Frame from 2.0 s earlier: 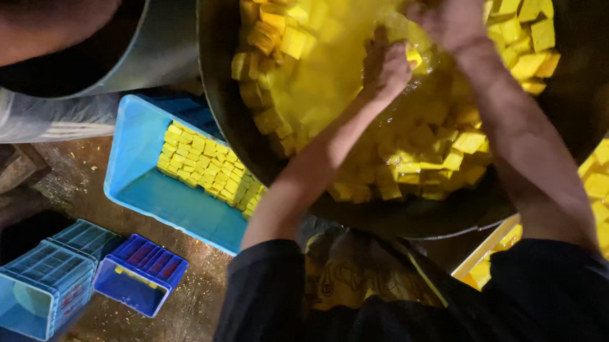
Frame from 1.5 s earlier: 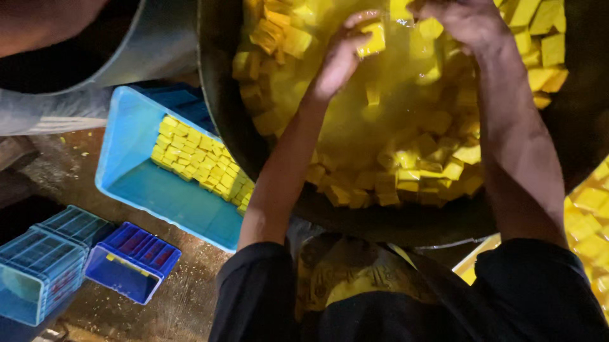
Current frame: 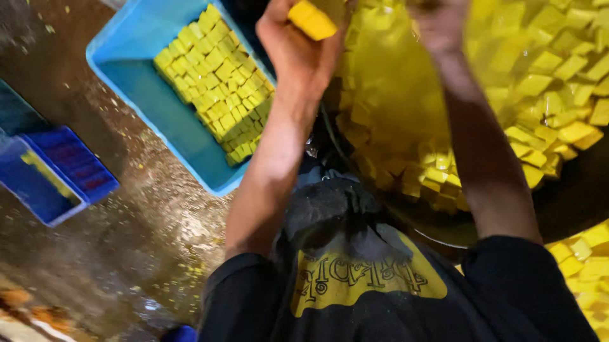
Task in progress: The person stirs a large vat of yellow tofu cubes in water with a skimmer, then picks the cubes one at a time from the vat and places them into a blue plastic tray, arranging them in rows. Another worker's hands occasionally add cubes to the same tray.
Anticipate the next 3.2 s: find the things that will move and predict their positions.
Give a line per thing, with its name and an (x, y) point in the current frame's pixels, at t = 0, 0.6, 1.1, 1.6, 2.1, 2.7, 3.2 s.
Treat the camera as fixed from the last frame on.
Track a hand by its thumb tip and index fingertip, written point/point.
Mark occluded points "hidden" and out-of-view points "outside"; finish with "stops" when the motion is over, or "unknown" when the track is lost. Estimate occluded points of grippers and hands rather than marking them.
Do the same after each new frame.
stack of yellow tofu cubes: (314, 17) (285, 93) (279, 118) (294, 121) (289, 128) hidden hidden
left hand: outside (277, 78)/(284, 58) (260, 110)/(277, 106) (281, 116)/(283, 117) (288, 133)/(281, 118) (315, 109)/(313, 91) (401, 138)/(407, 134)
right hand: (394, 9)/(400, 3) (279, 107)/(279, 79) (260, 122)/(261, 120) (281, 132)/(283, 120) (281, 132)/(277, 116) (396, 175)/(411, 159) (428, 149)/(424, 141)

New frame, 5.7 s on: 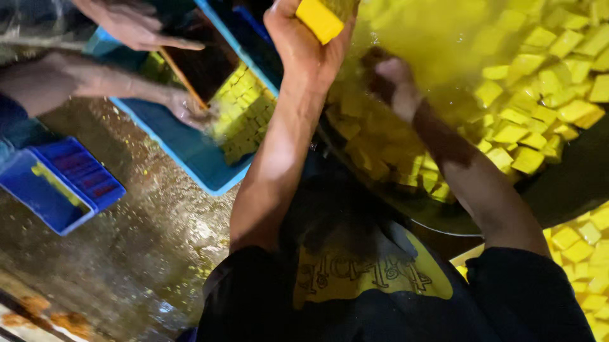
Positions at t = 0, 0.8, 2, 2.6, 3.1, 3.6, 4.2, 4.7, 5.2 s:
stack of yellow tofu cubes: (324, 16) (283, 116) (254, 113) hidden hidden hidden hidden hidden hidden
stack of yellow tofu cubes: hidden hidden hidden hidden (461, 69) (451, 29) (459, 31) (405, 17) outside
left hand: outside (271, 100)/(283, 76) (266, 100)/(266, 104) (404, 143)/(416, 133) (465, 74)/(468, 53) (459, 26)/(453, 4) outside unknown
right hand: (360, 68)/(354, 54) (268, 129)/(269, 93) (257, 129)/(263, 105) (416, 153)/(421, 139) (472, 46)/(478, 35) (470, 18)/(473, 12) (481, 22)/(479, 22) (424, 62)/(430, 50) (385, 26)/(379, 5)

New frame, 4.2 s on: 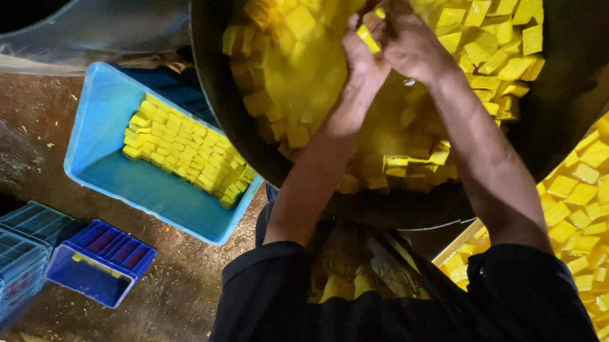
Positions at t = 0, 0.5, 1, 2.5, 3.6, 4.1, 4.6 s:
stack of yellow tofu cubes: (369, 34) (307, 49) (224, 69) (235, 182) hidden hidden hidden
right hand: (380, 25)/(380, 24) (353, 69)/(354, 57) (304, 52)/(290, 38) (227, 187)/(223, 176) (368, 129)/(373, 111) (397, 67)/(389, 62) (389, 1)/outside

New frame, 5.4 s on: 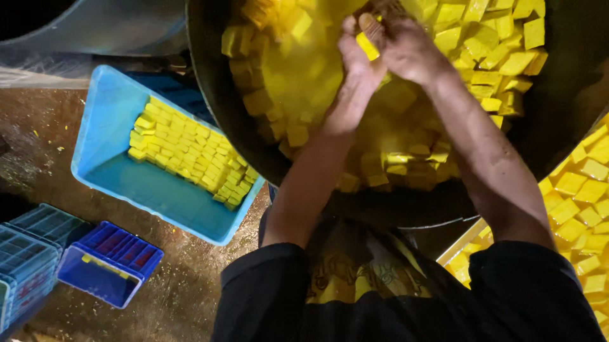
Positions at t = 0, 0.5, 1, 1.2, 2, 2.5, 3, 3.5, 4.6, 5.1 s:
stack of yellow tofu cubes: (368, 43) (300, 69) (230, 96) (202, 107) (236, 149) (254, 155) hidden hidden hidden hidden
right hand: (374, 24)/(376, 19) (360, 60)/(361, 55) (316, 68)/(314, 57) (294, 100)/(292, 79) (210, 167)/(213, 155) (221, 160)/(222, 134) (269, 203)/(263, 179) (381, 123)/(374, 110) (394, 42)/(398, 22) (368, 19)/(364, 16)

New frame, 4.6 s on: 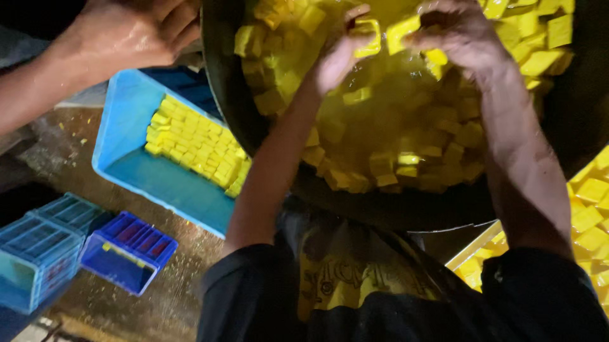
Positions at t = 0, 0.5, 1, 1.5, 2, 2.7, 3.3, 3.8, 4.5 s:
stack of yellow tofu cubes: (367, 37) (373, 36) (305, 59) (219, 88) (205, 123) (240, 177) (244, 178) hidden hidden
left hand: (380, 31)/(378, 3) (352, 5)/outside unknown
right hand: (405, 38)/(411, 18) (377, 15)/(374, 11) (313, 50)/(304, 44) (291, 105)/(286, 94) (292, 113)/(279, 90) (220, 199)/(209, 173) (222, 188)/(217, 162) (231, 188)/(226, 175) (378, 125)/(383, 114)

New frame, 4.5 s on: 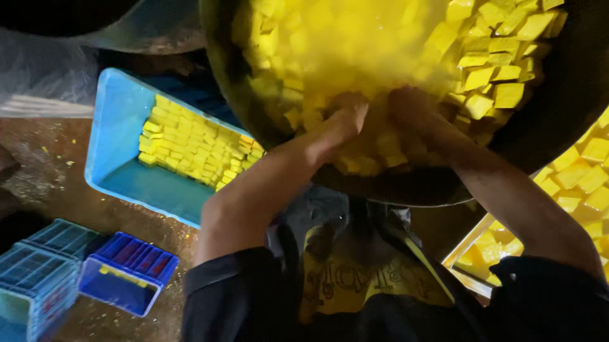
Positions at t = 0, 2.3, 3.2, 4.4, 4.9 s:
stack of yellow tofu cubes: hidden (314, 5) (232, 124) (240, 143) hidden
left hand: (356, 118)/(354, 112) outside (215, 114)/(214, 84) (233, 136)/(253, 137) (242, 104)/(230, 99)
right hand: (383, 111)/(386, 99) (404, 32)/(408, 23) (244, 138)/(233, 120) (220, 143)/(221, 125) (346, 148)/(339, 123)

